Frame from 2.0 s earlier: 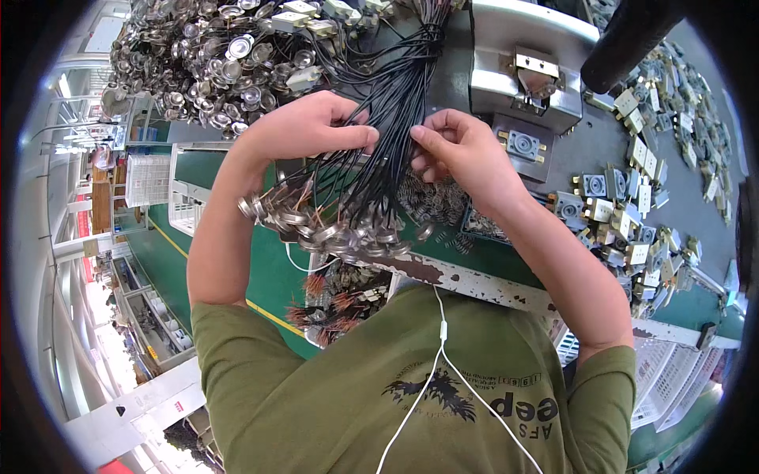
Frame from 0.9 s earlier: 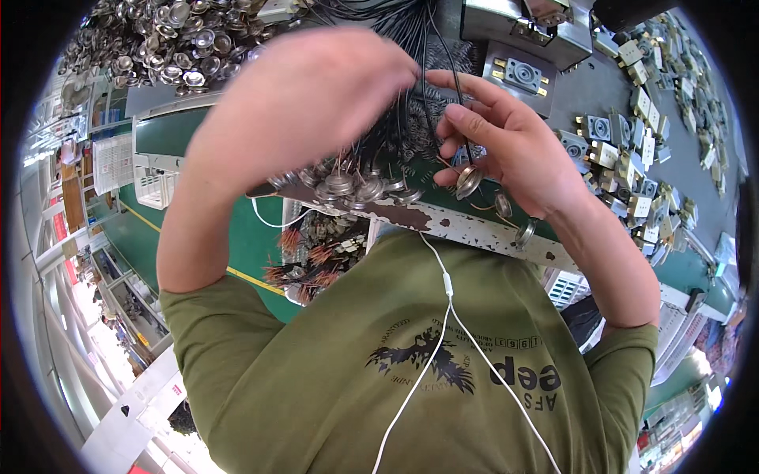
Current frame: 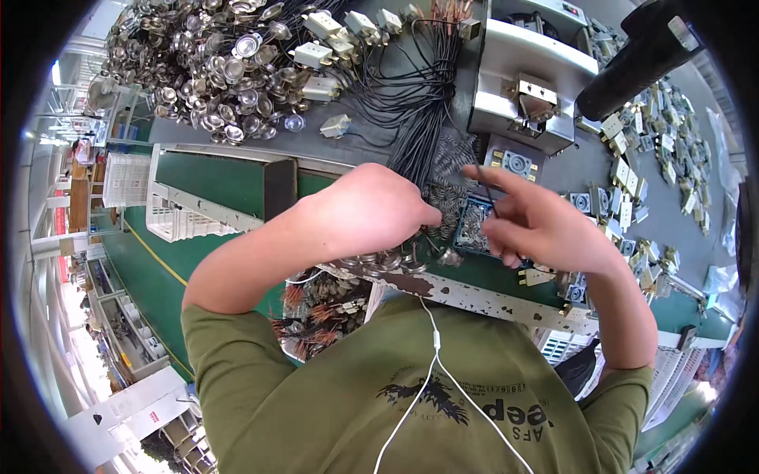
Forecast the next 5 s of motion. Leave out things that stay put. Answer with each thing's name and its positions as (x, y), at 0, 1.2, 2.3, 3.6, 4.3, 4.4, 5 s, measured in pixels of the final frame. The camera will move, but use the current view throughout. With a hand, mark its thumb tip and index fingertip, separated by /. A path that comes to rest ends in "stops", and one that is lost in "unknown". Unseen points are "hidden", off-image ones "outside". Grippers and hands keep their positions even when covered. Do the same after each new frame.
metal disc with black wire: hidden hidden hidden (577, 210) (539, 180) (535, 180) (574, 150)
left hand: (408, 222)/(412, 219) (401, 64)/(404, 50) (515, 163)/(517, 153) (507, 194)/(514, 179) (495, 177)/(495, 165) (499, 189)/(501, 176) (498, 165)/(511, 157)
right hand: (488, 228)/(467, 172) (522, 254)/(506, 204) (531, 239)/(511, 203) (562, 214)/(568, 184) (551, 181)/(543, 163) (560, 169)/(548, 157) (595, 156)/(571, 129)

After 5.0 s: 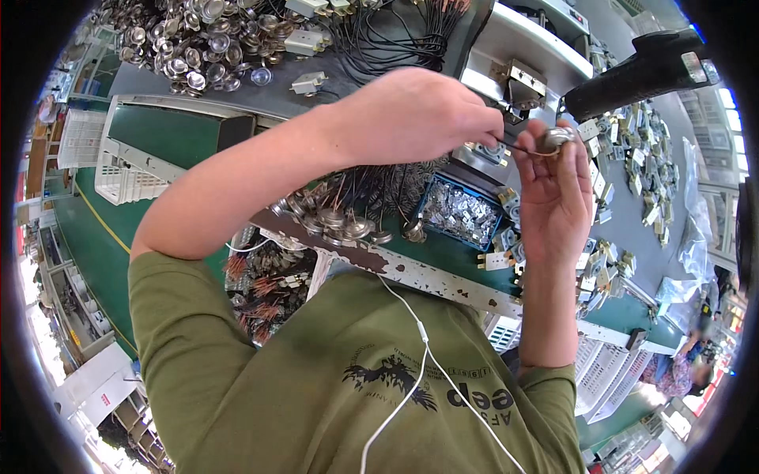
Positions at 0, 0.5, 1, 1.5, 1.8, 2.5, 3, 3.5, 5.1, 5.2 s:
black electric screwdriver: (638, 78) (638, 78) (638, 78) (638, 78) (638, 78) (644, 127) (639, 95) (634, 88) (617, 136) (617, 136)
metal disc with black wire: (555, 141) (530, 163) (482, 193) (502, 156) (481, 143) (489, 147) stops
left hand: (474, 143)/(488, 137) (477, 161)/(459, 150) (449, 186)/(447, 169) (480, 164)/(487, 142) (477, 154)/(486, 138) (474, 153)/(473, 134) stops
right hand: (574, 150)/(553, 121) (520, 174)/(531, 134) (506, 192)/(511, 149) (530, 172)/(548, 128) (697, 141)/(702, 109) (658, 37)/(653, 29) (654, 51)/(654, 48) (614, 23)/(648, 33) (602, 84)/(607, 76) (600, 85)/(603, 76)

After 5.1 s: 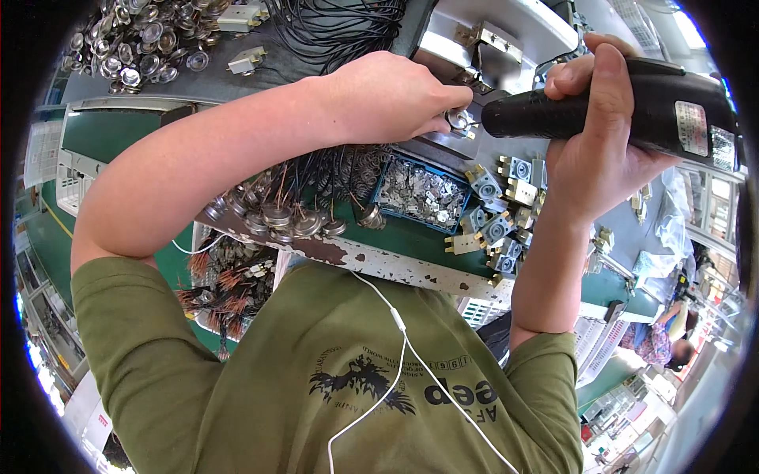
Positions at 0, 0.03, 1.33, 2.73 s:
black electric screwdriver: (617, 113) (616, 113) (656, 130) (660, 122)
left hand: (438, 129)/(441, 106) (438, 129)/(441, 105) (424, 204)/(418, 199) (430, 167)/(435, 161)

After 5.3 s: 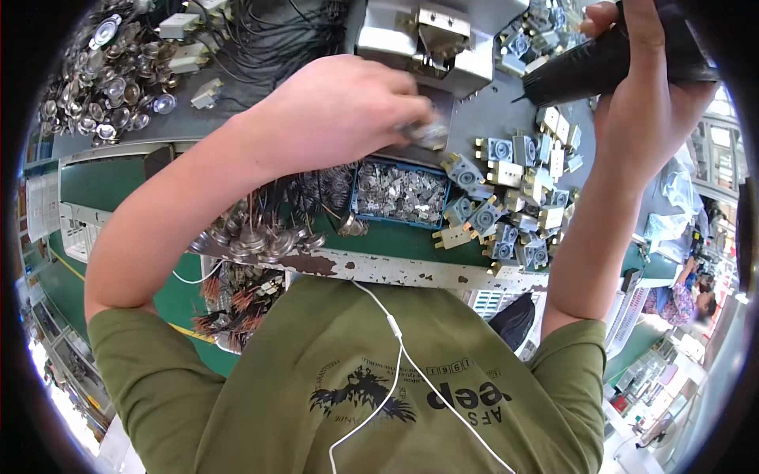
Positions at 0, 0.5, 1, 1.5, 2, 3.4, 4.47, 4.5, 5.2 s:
black electric screwdriver: (617, 57) (577, 9) stops
metal disc with black wire: hidden hidden hidden hidden hidden (413, 219) (445, 238) (445, 238) (488, 146)
thermostat housing with brass terminals: hidden (509, 177) (539, 160) (505, 138) (428, 127) (425, 115) stops
left hand: (396, 137)/(416, 115) outside (322, 40)/(329, 19) (336, 92)/(340, 91) (316, 62)/(330, 40) (291, 178)/(297, 177) (405, 111)/(414, 103) (411, 113)/(418, 103) (390, 145)/(405, 128)
right hand: outside (509, 195)/(510, 157) (527, 176)/(539, 129) (500, 161)/(514, 122) (447, 147)/(430, 109) (378, 180)/(372, 173) (406, 244)/(385, 204) (408, 245)/(387, 204) (478, 159)/(472, 118)

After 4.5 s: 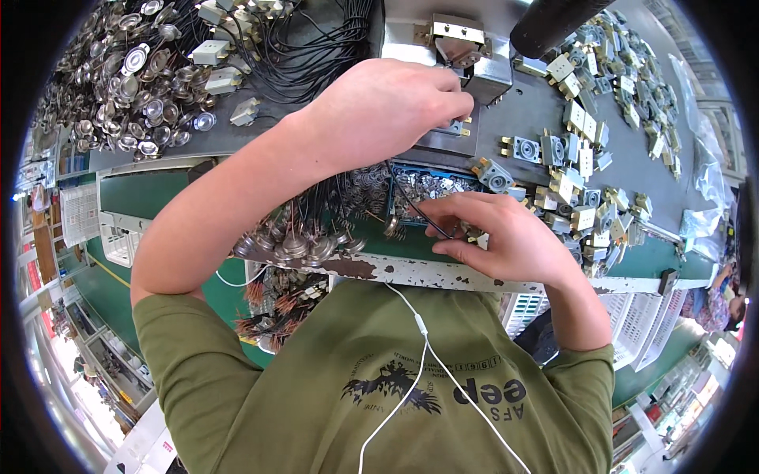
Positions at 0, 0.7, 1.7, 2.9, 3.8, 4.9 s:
black electric screwdriver: (555, 19) (555, 19) (555, 19) (555, 19) (623, 42) (593, 27)
metal disc with black wire: (477, 241) (511, 150) (478, 128) (453, 146) (445, 118) (447, 119)
left hand: (439, 121)/(445, 111) (420, 153)/(432, 137) (410, 127)/(417, 120) (431, 159)/(447, 130) (431, 130)/(443, 108) (435, 132)/(445, 109)
right hand: (442, 247)/(421, 209) (505, 163)/(497, 123) (494, 117)/(467, 104) (483, 146)/(485, 94) unknown

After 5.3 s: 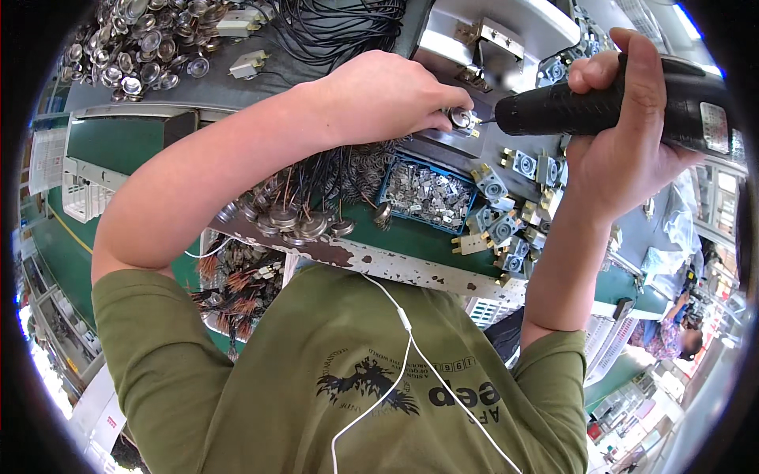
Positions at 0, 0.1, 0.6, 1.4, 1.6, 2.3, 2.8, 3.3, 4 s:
black electric screwdriver: (617, 109) (616, 107) (606, 107) (585, 111) (605, 119) (641, 81) (639, 76) (626, 43) (602, 81)
left hand: (442, 125)/(461, 106) (442, 128)/(458, 107) (442, 127)/(456, 107) (447, 122)/(469, 103) (426, 178)/(429, 175) (433, 205)/(435, 197) (435, 207)/(433, 200) (438, 158)/(451, 150) (427, 126)/(431, 119)
right hand: (643, 52)/(636, 45) (634, 51)/(628, 45) (616, 45)/(607, 41) (633, 72)/(623, 65) (663, 86)/(653, 74) (673, 30)/(668, 27) unknown

